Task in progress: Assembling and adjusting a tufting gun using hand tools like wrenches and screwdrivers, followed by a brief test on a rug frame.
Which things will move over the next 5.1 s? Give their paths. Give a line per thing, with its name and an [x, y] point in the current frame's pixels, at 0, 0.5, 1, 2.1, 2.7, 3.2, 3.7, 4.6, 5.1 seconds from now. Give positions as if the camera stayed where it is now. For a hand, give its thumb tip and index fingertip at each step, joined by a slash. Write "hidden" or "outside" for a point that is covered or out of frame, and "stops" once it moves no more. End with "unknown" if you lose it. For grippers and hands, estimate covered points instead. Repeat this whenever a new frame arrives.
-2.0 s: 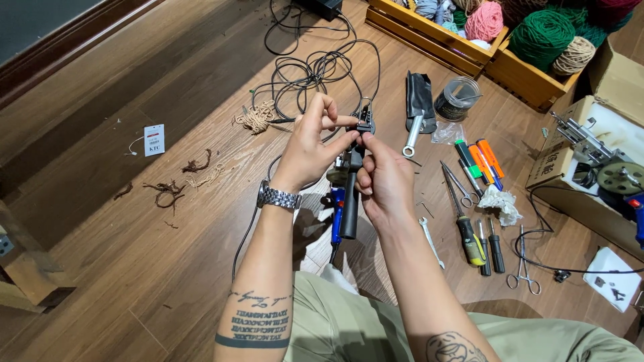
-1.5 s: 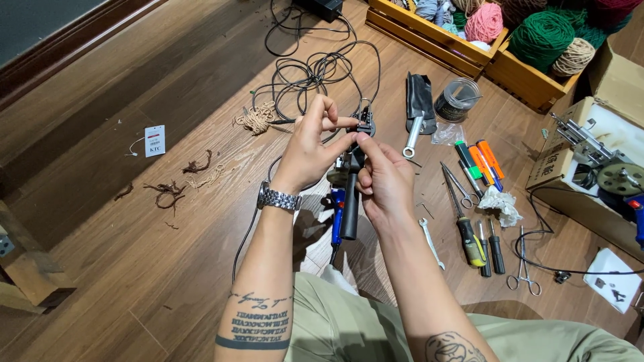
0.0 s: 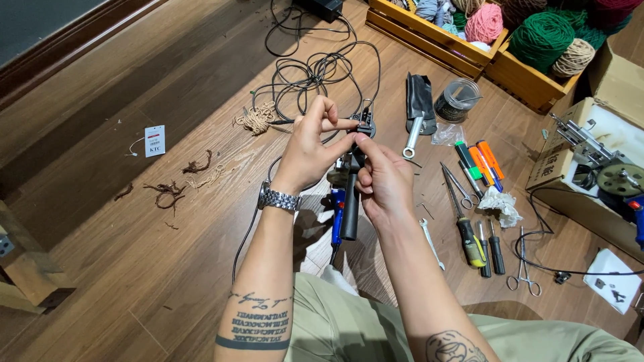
left hand: [357, 137]/[335, 123] [358, 135]/[365, 120] [358, 135]/[365, 120] [359, 141]/[363, 123] [361, 140]/[364, 123] [363, 139]/[366, 119] [356, 142]/[365, 127] [359, 139]/[362, 120] [361, 139]/[365, 125]
right hand: [358, 133]/[361, 149] [384, 119]/[384, 117] [370, 123]/[376, 115] [369, 122]/[375, 103] [371, 123]/[378, 108] [368, 124]/[374, 111] [361, 142]/[369, 142] [358, 137]/[361, 141] [363, 134]/[361, 142]

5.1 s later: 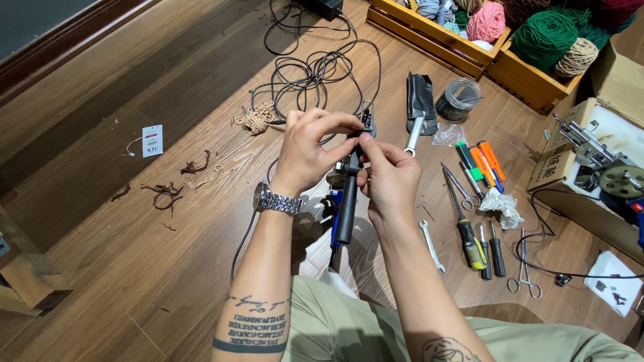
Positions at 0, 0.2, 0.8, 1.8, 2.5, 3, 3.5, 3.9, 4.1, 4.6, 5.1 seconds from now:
left hand: [360, 141]/[364, 127] [357, 142]/[362, 127] [360, 140]/[363, 127] [357, 140]/[362, 128] [356, 140]/[361, 128] [355, 141]/[360, 124] [362, 105]/[362, 95] [368, 98]/[382, 94] [367, 123]/[386, 94] [373, 124]/[383, 97] [374, 125]/[379, 106]
right hand: [363, 136]/[361, 144] [358, 135]/[358, 142] [366, 136]/[361, 145] [364, 133]/[360, 149] [363, 132]/[361, 150] [361, 132]/[365, 155] [361, 134]/[372, 160] [361, 133]/[371, 157] [361, 134]/[370, 157] [360, 135]/[367, 155] [361, 137]/[363, 149]

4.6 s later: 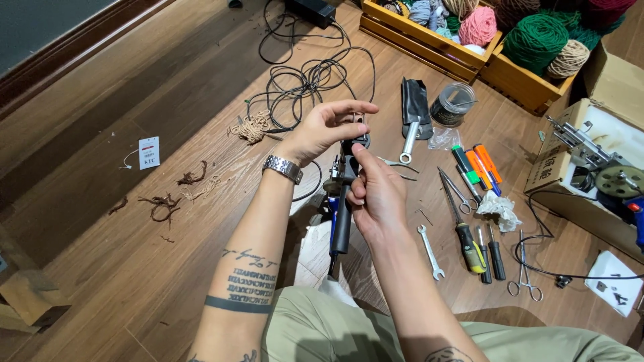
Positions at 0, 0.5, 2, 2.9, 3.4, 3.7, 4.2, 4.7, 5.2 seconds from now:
small hex key: [425, 216] [425, 216] [425, 216] [425, 216] [422, 209] [421, 207] [400, 154] [365, 166] [364, 163]
left hand: [367, 131]/[375, 104] [367, 132]/[372, 113] [365, 130]/[370, 109] [364, 130]/[367, 109] [365, 135]/[368, 121] [361, 138]/[359, 128] [361, 136]/[360, 126] [366, 134]/[364, 126] [366, 134]/[365, 125]
right hand: [354, 143]/[361, 162] [355, 144]/[358, 156] [356, 142]/[356, 154] [348, 145]/[365, 147] [424, 202]/[425, 197] [421, 221]/[422, 216] [392, 162]/[393, 154] [374, 168]/[364, 163] [377, 166]/[374, 176]

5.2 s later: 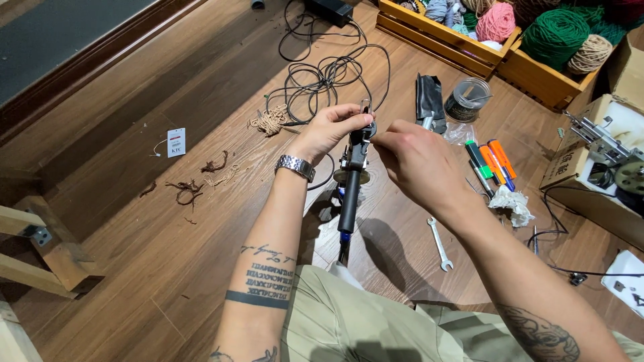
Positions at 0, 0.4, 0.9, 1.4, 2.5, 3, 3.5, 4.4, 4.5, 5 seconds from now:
right hand: [383, 149]/[381, 158] [384, 144]/[389, 156] [370, 151]/[363, 149] [371, 152]/[360, 142] [382, 145]/[384, 156] [379, 138]/[389, 145] [373, 128]/[382, 137] [377, 147]/[378, 138] [375, 145]/[380, 139] [368, 152]/[379, 164]

